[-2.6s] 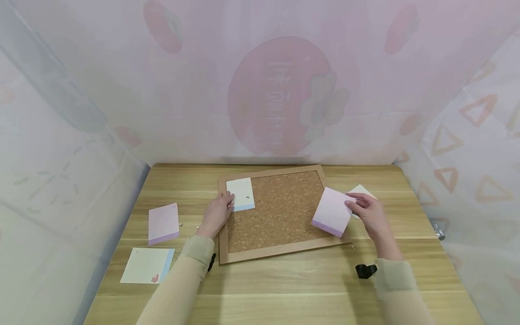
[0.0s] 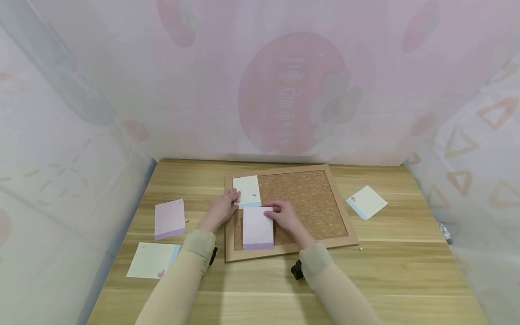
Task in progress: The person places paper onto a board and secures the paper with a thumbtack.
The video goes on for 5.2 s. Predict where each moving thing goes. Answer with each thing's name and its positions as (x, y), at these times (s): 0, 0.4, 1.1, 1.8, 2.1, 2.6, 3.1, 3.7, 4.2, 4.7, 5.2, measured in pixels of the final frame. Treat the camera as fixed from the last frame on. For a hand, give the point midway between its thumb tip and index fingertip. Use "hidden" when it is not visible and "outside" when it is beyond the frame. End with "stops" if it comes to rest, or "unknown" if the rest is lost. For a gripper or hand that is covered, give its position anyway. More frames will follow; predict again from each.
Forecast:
right hand: (257, 209) (253, 209) (247, 209) (250, 213) (251, 223) (250, 227) (251, 231) unknown

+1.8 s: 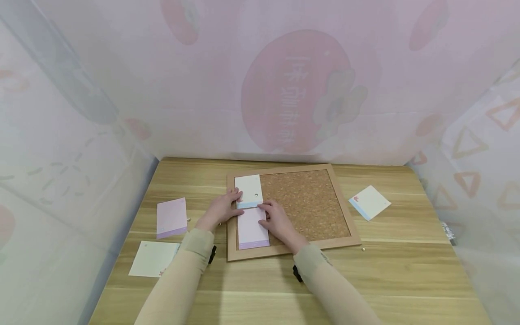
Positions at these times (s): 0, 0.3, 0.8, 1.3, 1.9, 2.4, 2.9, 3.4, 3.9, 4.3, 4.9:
right hand: (252, 213) (253, 222) (252, 227) (253, 230) unknown

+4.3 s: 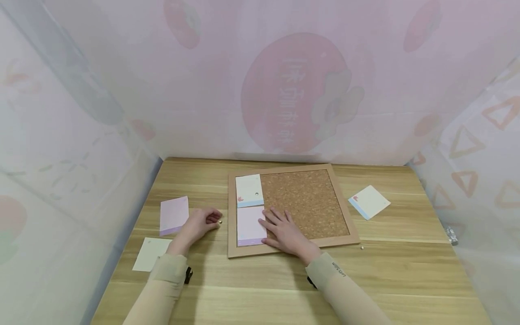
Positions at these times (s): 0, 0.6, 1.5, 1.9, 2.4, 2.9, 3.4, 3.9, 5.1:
small metal thumbtack: (220, 222) (220, 222) (223, 221) (223, 221) (223, 222) (223, 221) (224, 222) (225, 221) (229, 216)

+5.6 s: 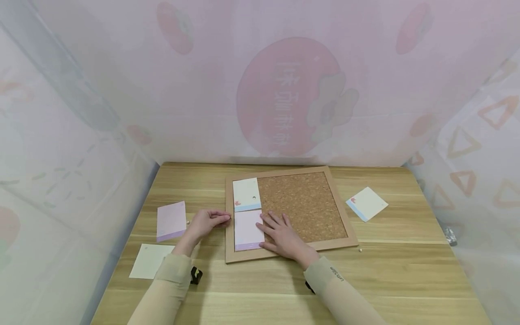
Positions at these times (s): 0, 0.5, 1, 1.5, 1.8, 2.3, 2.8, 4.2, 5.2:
small metal thumbtack: (230, 218) (238, 219) (245, 220) (249, 218) hidden hidden hidden hidden hidden
left hand: (224, 217) (232, 219) (239, 219) (242, 217) stops

